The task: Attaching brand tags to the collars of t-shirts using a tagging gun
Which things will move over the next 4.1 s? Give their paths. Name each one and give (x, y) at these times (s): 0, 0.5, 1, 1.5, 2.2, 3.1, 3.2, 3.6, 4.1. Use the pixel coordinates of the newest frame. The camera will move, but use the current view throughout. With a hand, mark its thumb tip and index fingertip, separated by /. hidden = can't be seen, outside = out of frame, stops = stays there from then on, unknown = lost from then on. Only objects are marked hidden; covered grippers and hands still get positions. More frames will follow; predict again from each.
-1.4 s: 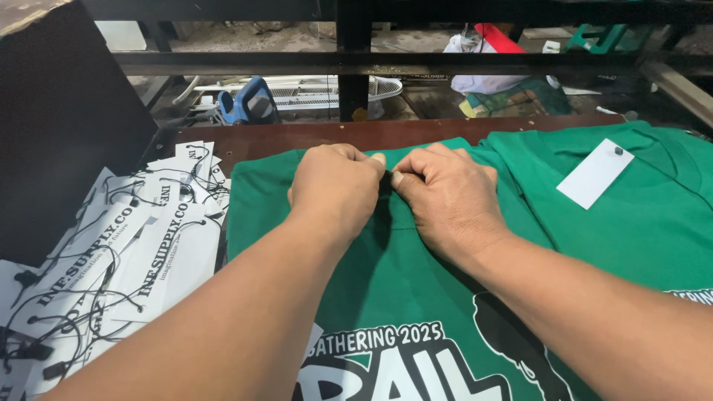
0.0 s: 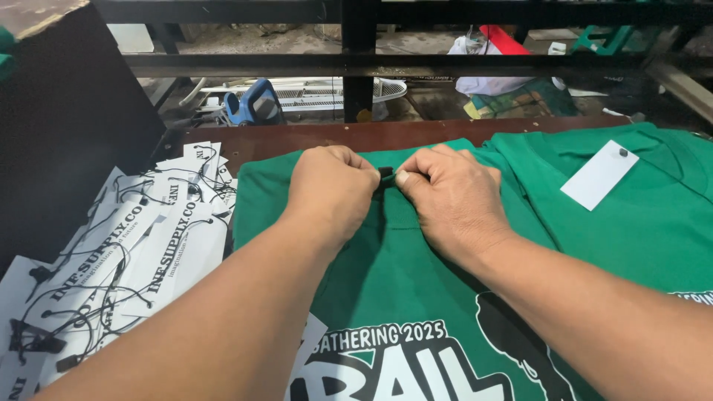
white brand tag with black string: (310, 339) (319, 336) hidden hidden hidden (331, 280) (392, 176) (342, 248) (340, 250)
left hand: (365, 178)/(374, 185) (372, 175)/(379, 186) (365, 166)/(372, 177) (370, 167)/(385, 180) (365, 163)/(380, 169) (354, 160)/(351, 152) (364, 187)/(355, 170) (375, 278)/(326, 249) (345, 283)/(325, 268)
right hand: (400, 176)/(403, 188) (401, 176)/(406, 190) (400, 175)/(402, 180) (394, 180)/(400, 178) (416, 166)/(418, 176) (492, 172)/(497, 185) (494, 179)/(498, 189) (504, 193)/(499, 185) (459, 219)/(447, 196)

